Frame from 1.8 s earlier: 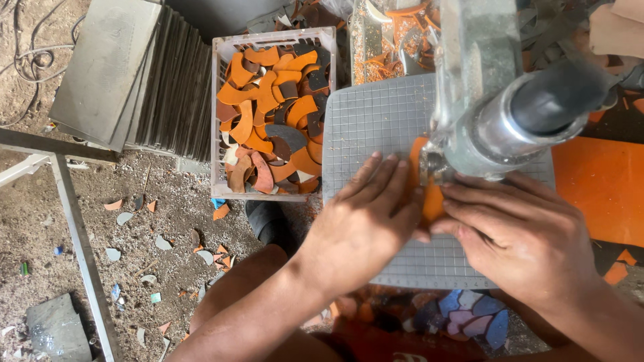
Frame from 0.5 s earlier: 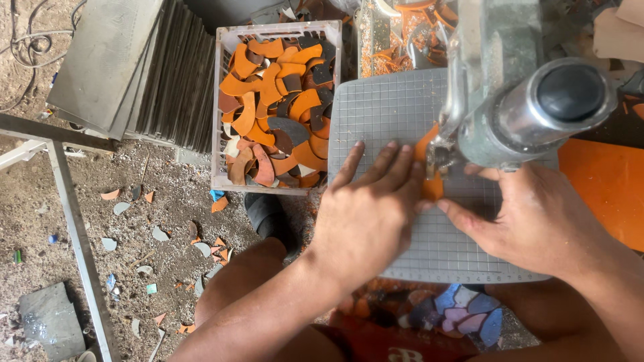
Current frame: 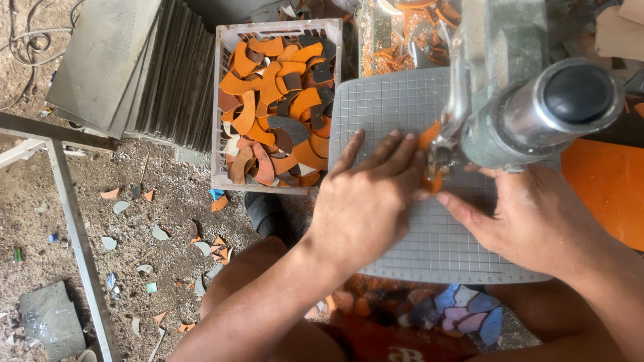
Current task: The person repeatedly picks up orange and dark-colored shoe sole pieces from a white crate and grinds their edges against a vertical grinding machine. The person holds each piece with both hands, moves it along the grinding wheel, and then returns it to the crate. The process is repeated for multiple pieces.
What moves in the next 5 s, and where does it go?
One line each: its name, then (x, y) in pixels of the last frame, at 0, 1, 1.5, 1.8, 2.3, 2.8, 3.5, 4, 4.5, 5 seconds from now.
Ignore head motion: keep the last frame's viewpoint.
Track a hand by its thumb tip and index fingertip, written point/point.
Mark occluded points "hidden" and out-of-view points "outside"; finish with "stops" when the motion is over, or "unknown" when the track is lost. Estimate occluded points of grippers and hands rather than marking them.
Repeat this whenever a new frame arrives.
curved orange sole piece: (430, 156) (434, 133) (440, 107) (320, 70) hidden hidden hidden (262, 74) stops
curved orange sole piece: hidden hidden hidden hidden hidden hidden (398, 284) (495, 215) (459, 208) (436, 209)
left hand: (403, 184)/(418, 159) (415, 164)/(423, 144) (420, 151)/(422, 128) (290, 120)/(299, 87) (215, 137)/(213, 144) (230, 148)/(223, 137) (258, 151)/(251, 145) (334, 181)/(328, 171) (442, 300)/(430, 240) (429, 299)/(409, 237)
right hand: (447, 204)/(474, 157) (443, 198)/(483, 178) (445, 186)/(463, 165) (522, 145)/(552, 96) (418, 263)/(424, 245) (375, 287)/(375, 273) (412, 273)/(413, 261) (534, 265)/(534, 240) (472, 255)/(474, 216) (452, 248)/(457, 215)

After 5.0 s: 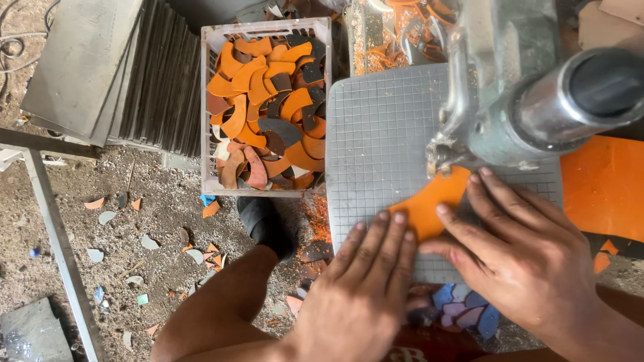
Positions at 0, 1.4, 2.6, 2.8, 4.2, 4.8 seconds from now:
curved orange sole piece: (431, 205) (435, 202) (448, 189) (447, 187) (442, 167) (438, 150)
left hand: (427, 298)/(405, 235) (423, 273)/(417, 232) (490, 254)/(461, 210) (491, 250)/(467, 207) (428, 257)/(423, 151) (437, 238)/(415, 141)
right hand: (448, 245)/(451, 210) (452, 238)/(453, 207) (476, 205)/(468, 176) (474, 204)/(466, 174) (458, 207)/(461, 196) (473, 189)/(463, 173)

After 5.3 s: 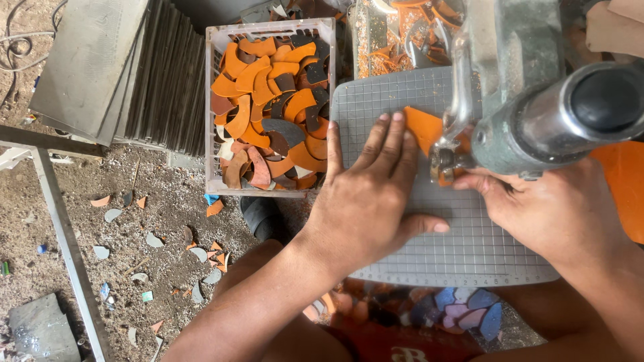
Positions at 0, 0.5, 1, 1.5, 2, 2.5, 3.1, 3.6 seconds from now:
curved orange sole piece: (435, 138) (428, 125) (427, 94) (429, 84) (302, 108) stops
thin orange offcut strip: hidden hidden (417, 143) (359, 187) (197, 226) hidden hidden hidden
dark sole piece with orange edge: hidden hidden hidden hidden hidden hidden (444, 288) (423, 234)
left hand: (445, 229)/(409, 138) (445, 215)/(403, 130) (383, 140)/(402, 113) (322, 170)/(330, 167) (188, 235)/(165, 209) (225, 217)/(200, 189) (425, 338)/(420, 312) (422, 282)/(393, 219)
right hand: (472, 175)/(466, 168) (467, 169)/(477, 151) (460, 119)/(461, 97) (477, 82)/(480, 47) (412, 249)/(405, 232) (367, 286)/(359, 275) (476, 275)/(468, 252) (490, 272)/(462, 257)

